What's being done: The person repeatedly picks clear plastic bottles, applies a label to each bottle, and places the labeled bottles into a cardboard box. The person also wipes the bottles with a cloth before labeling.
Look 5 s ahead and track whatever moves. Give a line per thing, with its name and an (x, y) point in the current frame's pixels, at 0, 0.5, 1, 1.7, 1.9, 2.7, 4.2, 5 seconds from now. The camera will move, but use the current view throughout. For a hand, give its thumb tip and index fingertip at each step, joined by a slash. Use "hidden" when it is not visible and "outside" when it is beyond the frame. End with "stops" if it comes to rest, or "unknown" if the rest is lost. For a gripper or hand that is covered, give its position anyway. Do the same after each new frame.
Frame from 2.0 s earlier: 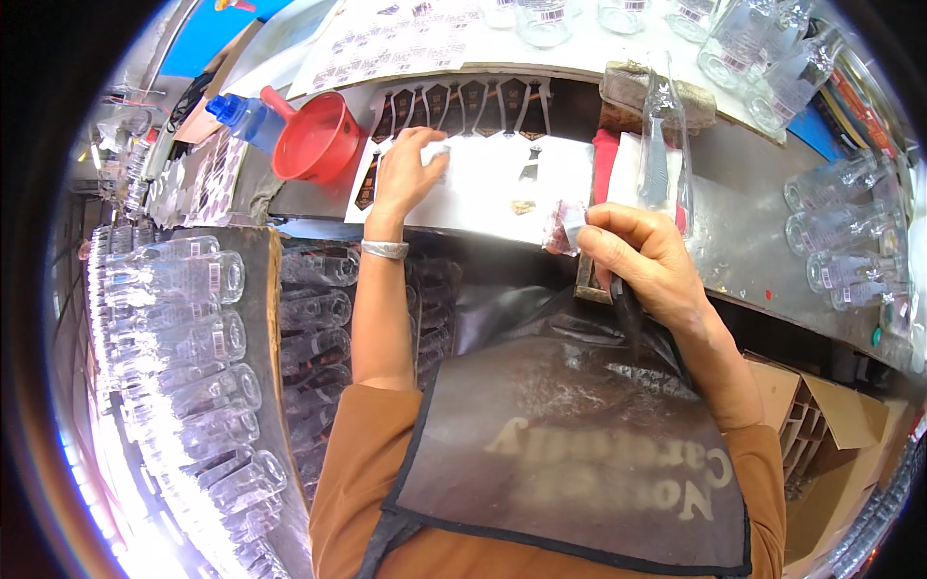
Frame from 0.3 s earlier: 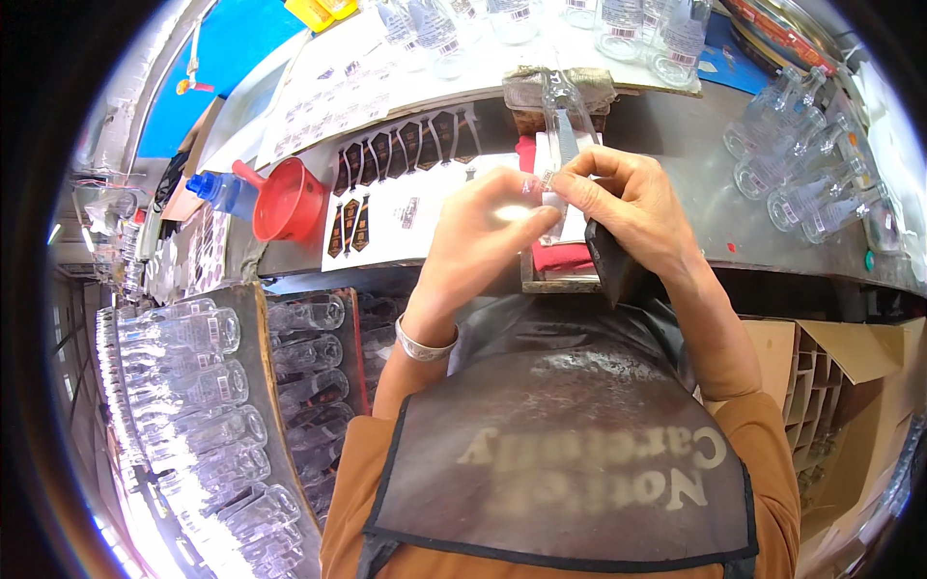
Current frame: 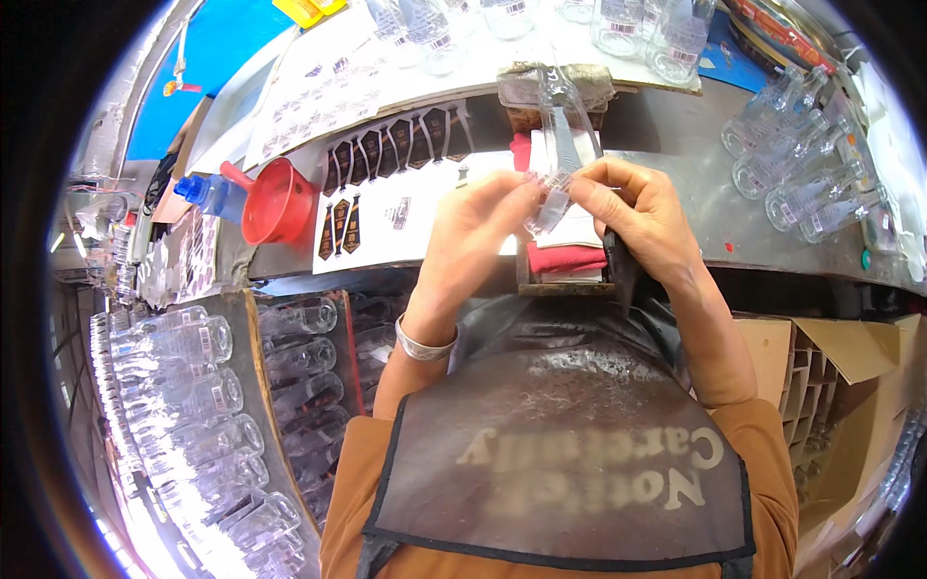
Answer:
clear barcode label: (550, 203) (565, 200) (570, 210) (571, 166) stops
black squeegee card: (620, 268) (615, 272) (629, 283) (644, 260) (640, 240) (619, 255) (656, 207) (567, 87)
left hand: (533, 192)/(546, 194) (546, 182)/(554, 179) (555, 182)/(569, 185) (561, 124)/(543, 93) (519, 114)/(512, 95) (566, 159)/(566, 113) (566, 180)/(562, 131) (571, 182)/(512, 104)
right hand: (571, 192)/(568, 200) (573, 205)/(572, 202) (582, 211)/(577, 211) (599, 193)/(616, 199) (604, 164)/(602, 160) (583, 174)/(582, 170) (672, 154)/(645, 166) (582, 83)/(563, 59)

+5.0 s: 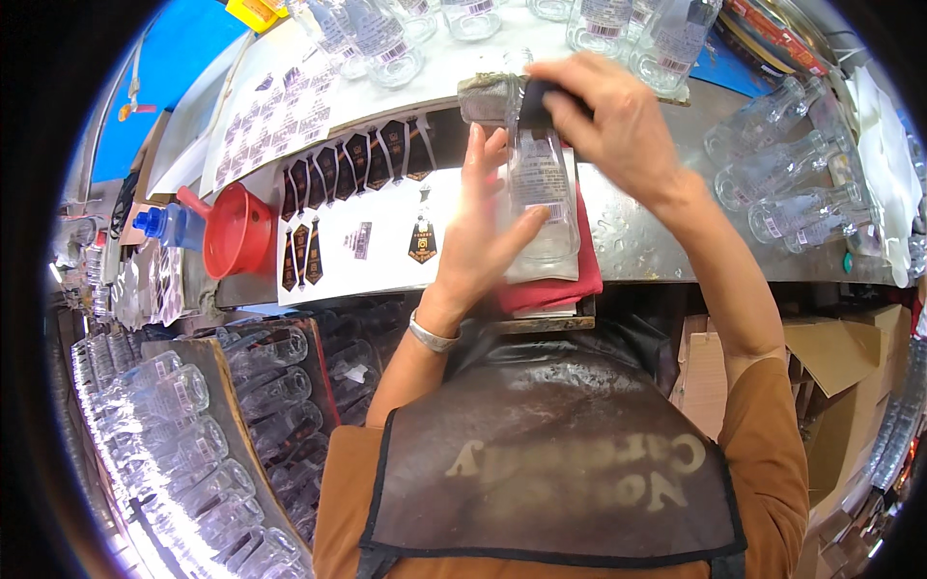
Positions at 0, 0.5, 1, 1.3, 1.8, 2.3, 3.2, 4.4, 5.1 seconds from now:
clear glass bottle: (539, 177) (542, 166) (535, 180) (532, 174) (531, 184) (536, 176) (720, 144) (726, 139) (726, 139)
black squeegee card: (542, 104) (549, 114) (556, 123) (596, 259) (577, 206) (555, 153) (742, 154) (758, 455) (785, 459)
left hand: (544, 210)/(477, 123) (557, 270)/(483, 162) (544, 271)/(507, 161) (543, 273)/(500, 169) (565, 267)/(482, 165) (506, 234)/(469, 148) (548, 234)/(532, 160) (676, 276)/(686, 249) (721, 330)/(734, 304)
right hand: (559, 99)/(538, 71) (533, 297)/(530, 290) (576, 138)/(563, 111) (602, 265)/(589, 240) (525, 193)/(522, 174) (576, 151)/(568, 124) (735, 85)/(748, 89) (778, 455)/(785, 463) (807, 452)/(809, 457)

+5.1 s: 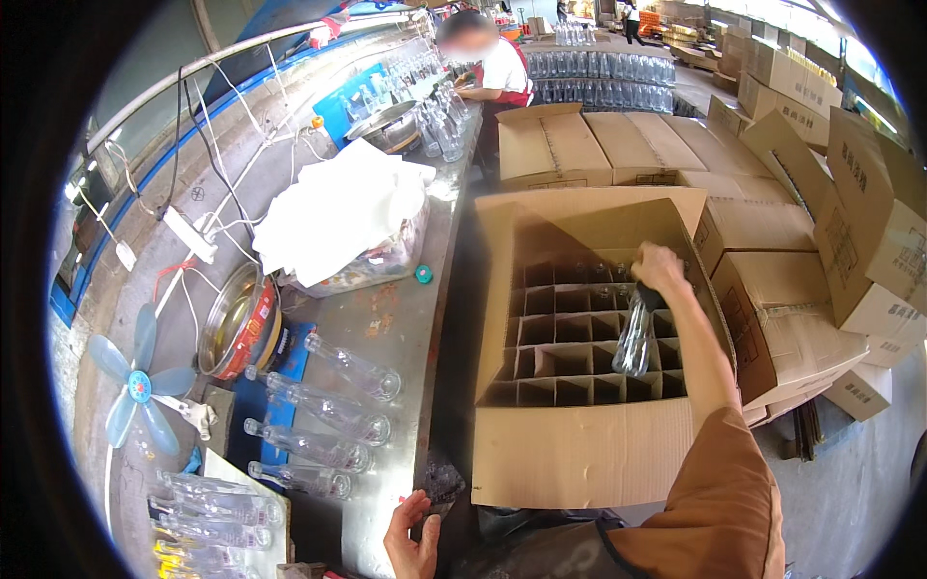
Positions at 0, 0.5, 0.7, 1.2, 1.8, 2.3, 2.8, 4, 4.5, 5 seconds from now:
black squeegee card: (650, 295) (625, 301) (628, 304) (656, 299) (527, 392) (343, 492) hidden (409, 557) (410, 554) (384, 574)
clear glass bottle: hidden hidden hidden hidden (429, 546) outside outside outside stops
clear glass bottle: (633, 336) (623, 343) (623, 342) (633, 333) outside (331, 535) (312, 536) stops
left hand: (434, 517)/(420, 495) (444, 515)/(430, 492) (443, 518)/(430, 497) (429, 527)/(409, 505) (467, 578)/(389, 530) outside outside outside outside outside
right hand: (638, 265)/(645, 255) (611, 288)/(620, 279) (613, 296)/(622, 282) (638, 275)/(642, 261) (453, 538)/(403, 531) (301, 499)/(298, 485) (298, 496)/(267, 474) (366, 556)/(359, 551) (368, 550)/(365, 547) (347, 572)/(347, 568)

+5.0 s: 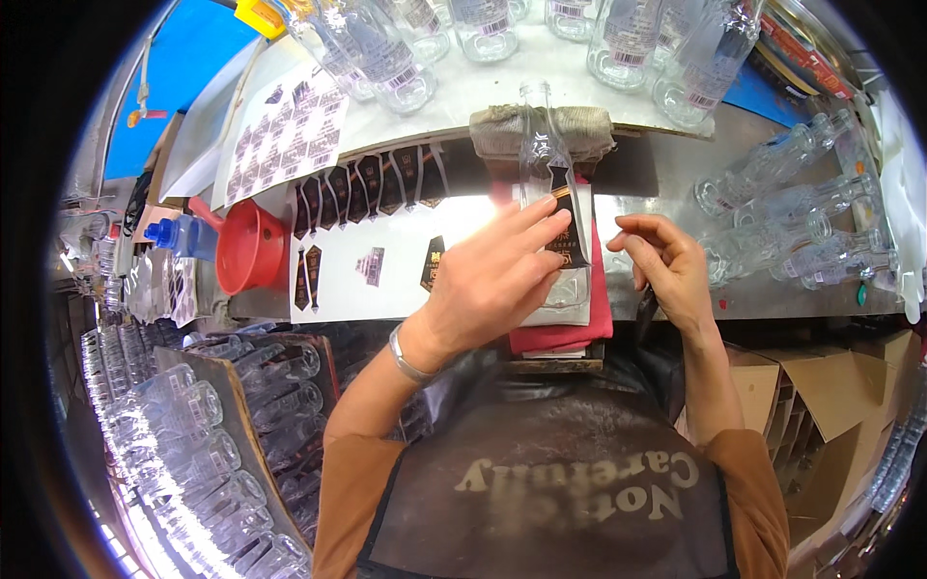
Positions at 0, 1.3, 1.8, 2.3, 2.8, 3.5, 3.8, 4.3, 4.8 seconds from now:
black squeegee card: (647, 308) (622, 275) (615, 311) (623, 334) (613, 333) (623, 216) (581, 127) (624, 227) (611, 225)
clear glass bottle: (550, 188) (553, 213) (551, 204) (550, 209) (549, 208) (553, 211) stops
left hand: (548, 267)/(554, 258) (543, 213)/(544, 153) (544, 216)/(543, 157) (555, 272)/(512, 197) (540, 261)/(512, 196) (547, 262)/(505, 193) (549, 263)/(509, 192) (521, 140)/(523, 170) (516, 142)/(537, 171)
right hand: (626, 240)/(619, 227) (578, 182)/(568, 184) (564, 242)/(573, 182) (582, 263)/(577, 223) (569, 256)/(576, 215) (638, 194)/(629, 176) (586, 119)/(568, 85) (649, 208)/(625, 193) (569, 137)/(564, 185)

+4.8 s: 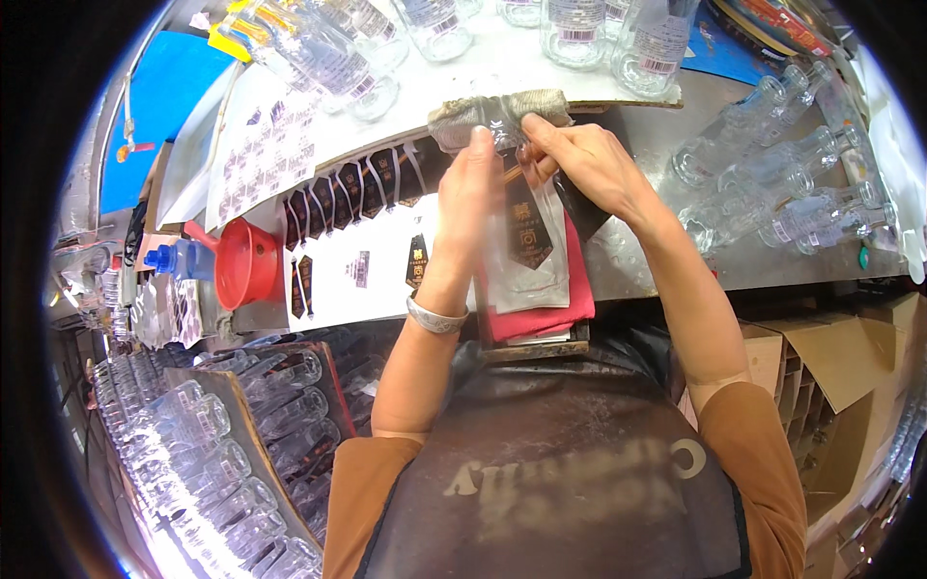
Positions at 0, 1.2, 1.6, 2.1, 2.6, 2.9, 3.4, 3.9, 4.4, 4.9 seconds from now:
black squeegee card: (582, 206) (542, 138) (516, 107) (588, 188) (532, 156) (547, 180) (570, 219) (540, 94) (526, 225) (614, 264)
black tie-shaped label: (526, 221) (529, 232) (527, 231) (525, 227) (527, 220) (527, 220) (527, 220) (526, 224) (525, 239) (505, 215)
left hand: (480, 134)/(507, 160) (502, 176)/(503, 159) (517, 184)/(499, 156) (497, 145)/(506, 157) (444, 166)/(465, 156) (432, 200)/(440, 179) (513, 243)/(462, 181) (548, 275)/(476, 189) (549, 303)/(481, 202) (561, 296)/(482, 191)
right hand: (526, 122)/(533, 171) (556, 130)/(536, 97) (527, 120)/(494, 96) (603, 174)/(588, 144) (536, 168)/(509, 144) (541, 292)/(507, 284) (592, 250)/(573, 230) (538, 109)/(523, 80) (546, 210)/(522, 190) (604, 204)/(570, 228)

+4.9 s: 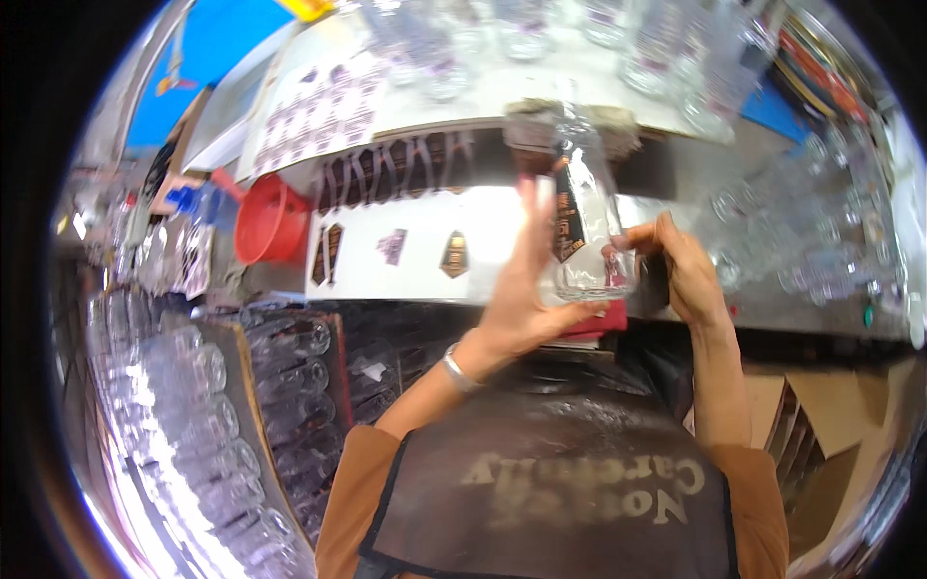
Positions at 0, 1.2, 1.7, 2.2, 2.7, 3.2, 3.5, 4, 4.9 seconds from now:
black squeegee card: (652, 282) (668, 327) (656, 342) (646, 346) (561, 356) (610, 346) (628, 347) (629, 352) (646, 292)
clear barcode label: (392, 246) (392, 246) (392, 246) (390, 290) (470, 279) (549, 274) (571, 267) (603, 280) (591, 233)
left hand: (600, 304)/(543, 191) (354, 167)/(344, 158) (405, 277)/(386, 246) (390, 303)/(383, 289) (454, 282)/(457, 278) (519, 272)/(523, 270) (540, 266)/(539, 263) (571, 259)/(572, 251) (572, 240)/(564, 184)
right hand: (653, 225)/(615, 242) (661, 260)/(663, 241) (647, 275)/(646, 255) (643, 281)/(641, 261) (489, 301)/(491, 271) (561, 272)/(542, 273) (586, 271)/(581, 274) (593, 285)/(591, 280) (621, 209)/(607, 198)

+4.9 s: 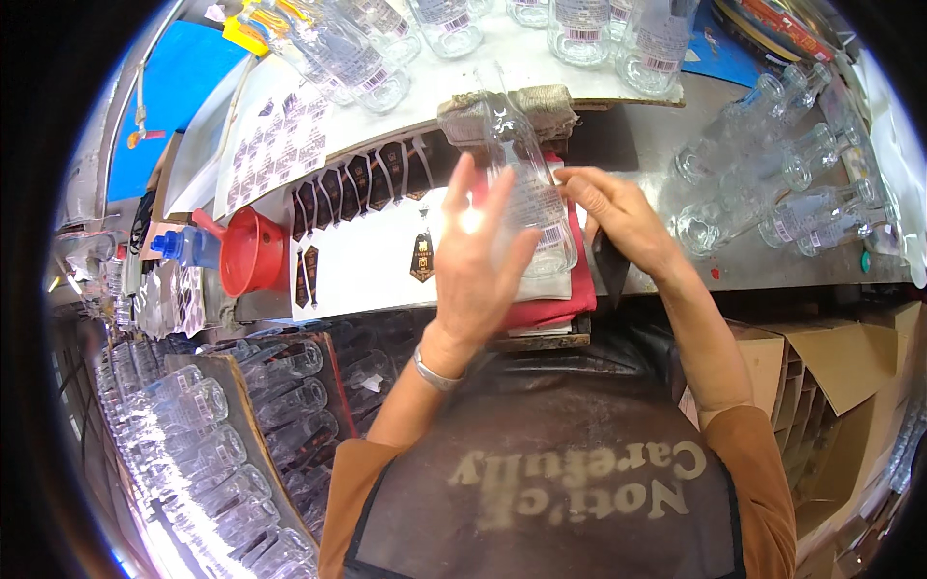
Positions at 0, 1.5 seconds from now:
black squeegee card: (610, 268) (594, 282)
right hand: (566, 187)/(557, 178) (540, 212)/(544, 182)

